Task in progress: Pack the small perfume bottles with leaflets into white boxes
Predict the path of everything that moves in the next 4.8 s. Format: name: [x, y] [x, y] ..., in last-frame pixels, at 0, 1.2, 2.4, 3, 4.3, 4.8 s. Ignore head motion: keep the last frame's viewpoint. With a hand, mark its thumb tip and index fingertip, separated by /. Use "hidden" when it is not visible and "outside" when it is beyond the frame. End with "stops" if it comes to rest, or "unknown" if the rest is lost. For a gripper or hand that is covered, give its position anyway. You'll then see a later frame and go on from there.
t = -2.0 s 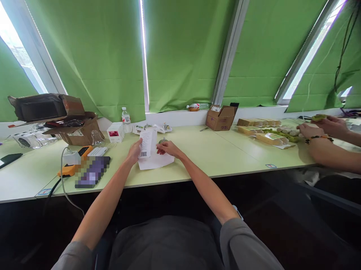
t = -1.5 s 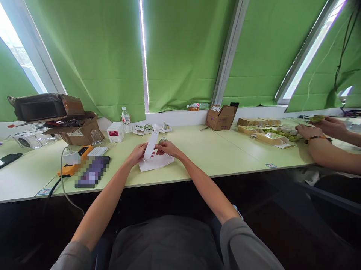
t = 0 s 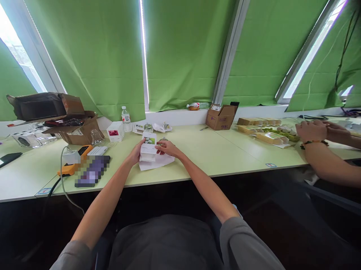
white printed perfume box with barcode: [148, 148] [151, 141] stops
right hand: [156, 147]/[156, 145] [157, 151]/[155, 137] stops

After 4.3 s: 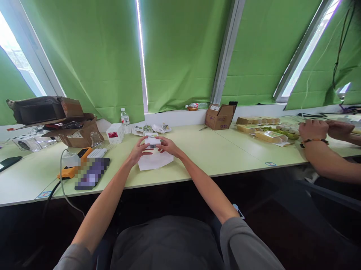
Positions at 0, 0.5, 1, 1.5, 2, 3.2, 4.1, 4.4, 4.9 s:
left hand: [149, 145]/[148, 137] [149, 145]/[148, 137] [148, 144]/[148, 137] [149, 145]/[148, 137] [150, 147]/[149, 137] [151, 150]/[151, 138] stops

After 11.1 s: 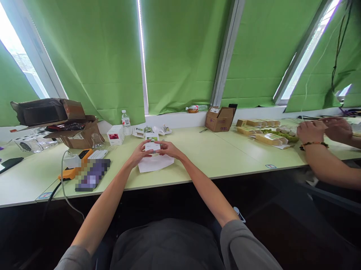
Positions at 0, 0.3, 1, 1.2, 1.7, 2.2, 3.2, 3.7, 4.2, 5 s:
white printed perfume box with barcode: [152, 144] [152, 144] [152, 142] [152, 141] [151, 144] [150, 144] [144, 147] [140, 149] [132, 150] hidden
left hand: [153, 151]/[151, 141] [153, 151]/[151, 141] [150, 147]/[148, 140] [148, 145]/[150, 142] [151, 147]/[152, 143] [151, 146]/[150, 143] [143, 145]/[141, 144] [140, 147]/[134, 144] [132, 146]/[124, 144] [133, 144]/[132, 142]
right hand: [157, 152]/[155, 142] [157, 152]/[155, 142] [157, 152]/[157, 138] [157, 152]/[156, 138] [155, 153]/[154, 140] [156, 153]/[152, 144] [156, 153]/[156, 154] [157, 151]/[157, 152] [164, 145]/[168, 152] [163, 152]/[169, 155]

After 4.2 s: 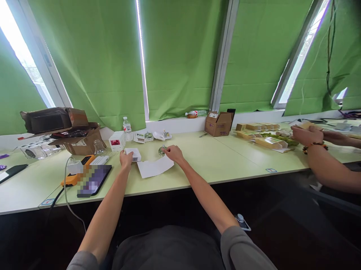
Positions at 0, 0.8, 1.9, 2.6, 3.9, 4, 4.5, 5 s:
plain white cardboard insert: [155, 167] [154, 167] [153, 148] [149, 146] [144, 145] [144, 145] [147, 145] [150, 149]
left hand: [133, 152]/[125, 149] [134, 149]/[133, 148] [144, 154]/[143, 149] [149, 154]/[148, 150] [147, 151]/[144, 147] [147, 152]/[144, 147] [149, 153]/[147, 151] [149, 154]/[149, 153]
right hand: [164, 150]/[168, 157] [163, 157]/[169, 160] [169, 143]/[168, 147] [165, 142]/[163, 146] [157, 157]/[161, 141] [157, 159]/[162, 140] [157, 158]/[162, 139] [159, 151]/[159, 147]

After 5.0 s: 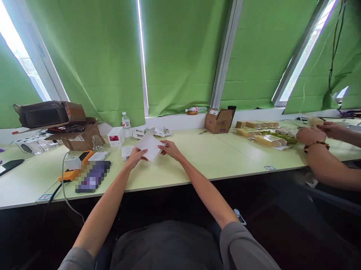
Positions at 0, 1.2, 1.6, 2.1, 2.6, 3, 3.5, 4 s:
plain white cardboard insert: [150, 146] [158, 151] [158, 152] [158, 151] [153, 143] stops
left hand: [148, 150]/[148, 150] [148, 154]/[155, 147] [150, 150]/[154, 148] [151, 150]/[153, 148] [146, 146]/[148, 144] [147, 146]/[149, 145] stops
right hand: [159, 147]/[159, 143] [164, 149]/[162, 149] [163, 148]/[162, 150] [162, 145]/[163, 150] [164, 139]/[161, 148] [160, 143]/[160, 149] stops

